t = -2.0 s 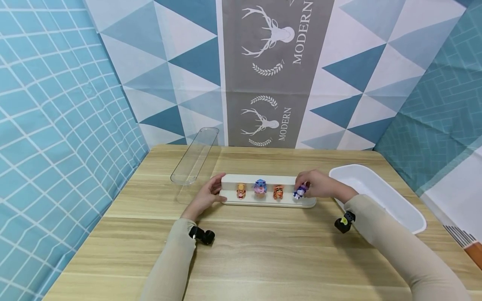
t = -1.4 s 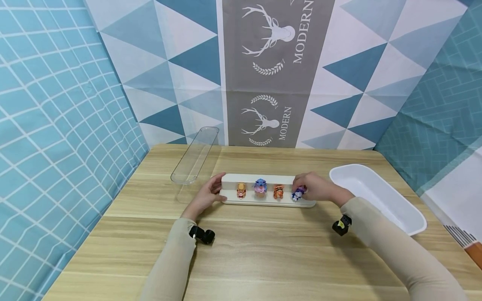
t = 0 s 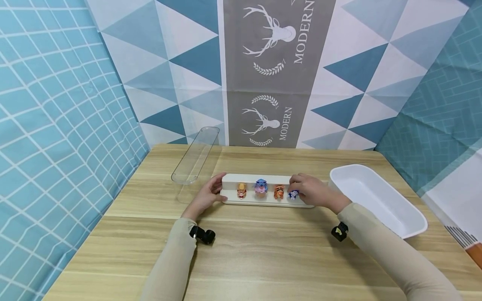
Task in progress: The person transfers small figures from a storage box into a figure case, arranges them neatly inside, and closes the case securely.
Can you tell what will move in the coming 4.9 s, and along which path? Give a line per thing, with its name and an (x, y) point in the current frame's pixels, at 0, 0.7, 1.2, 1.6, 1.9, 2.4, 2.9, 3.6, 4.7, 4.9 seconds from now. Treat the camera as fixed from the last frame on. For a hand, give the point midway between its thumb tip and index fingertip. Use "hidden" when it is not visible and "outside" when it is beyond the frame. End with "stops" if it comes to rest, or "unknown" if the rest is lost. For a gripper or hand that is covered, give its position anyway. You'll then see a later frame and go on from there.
right hand: (291, 192) (292, 192) (295, 187) (298, 181) (302, 178) (306, 178) (307, 182) (309, 187) stops

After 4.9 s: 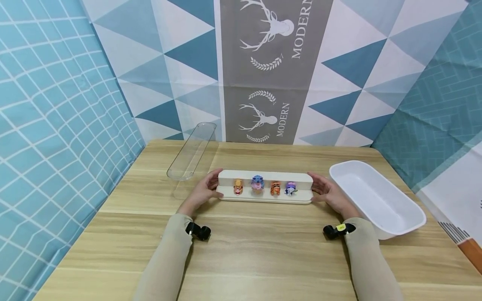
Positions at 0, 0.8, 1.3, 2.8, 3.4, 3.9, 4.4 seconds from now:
left hand: (217, 183) (212, 169) (203, 159) (175, 165) (173, 170) (175, 174) (178, 175)

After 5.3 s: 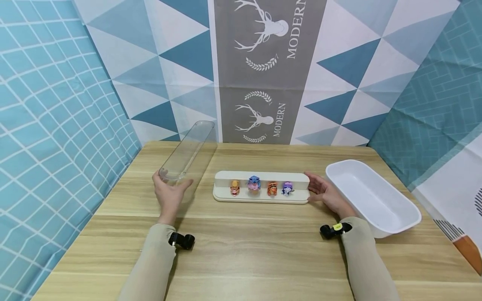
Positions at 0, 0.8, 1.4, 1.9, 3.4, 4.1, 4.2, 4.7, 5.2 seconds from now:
clear plastic case cover: (189, 156) (190, 146) (199, 141) (206, 139) (233, 140) (249, 148) (251, 149) (257, 156) (262, 160)
left hand: (170, 175) (165, 167) (169, 163) (173, 160) (189, 155) (202, 155) (203, 156) (210, 158) (216, 160)

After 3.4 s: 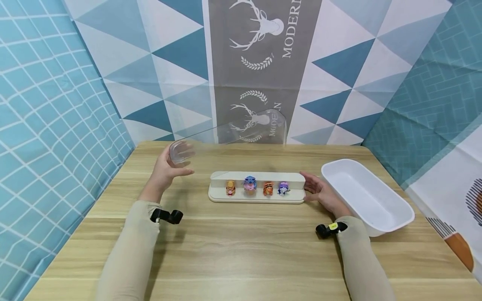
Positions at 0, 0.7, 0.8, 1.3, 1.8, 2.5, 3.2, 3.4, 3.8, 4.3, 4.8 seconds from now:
clear plastic case cover: (228, 140) (245, 148) (247, 149) (253, 156) (258, 161) (260, 164) (260, 167) (260, 167) (261, 169) (261, 171) (260, 173)
left hand: (184, 155) (197, 155) (198, 156) (205, 159) (211, 160) (214, 163) (215, 165) (214, 166) (216, 167) (217, 170) (216, 171)

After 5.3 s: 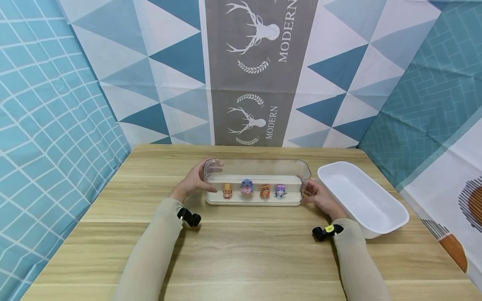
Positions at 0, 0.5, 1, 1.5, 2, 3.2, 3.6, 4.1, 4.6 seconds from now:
left hand: (213, 177) (213, 179) (213, 180) (212, 180) (213, 180) (212, 180) (208, 176) (204, 174) (201, 174)

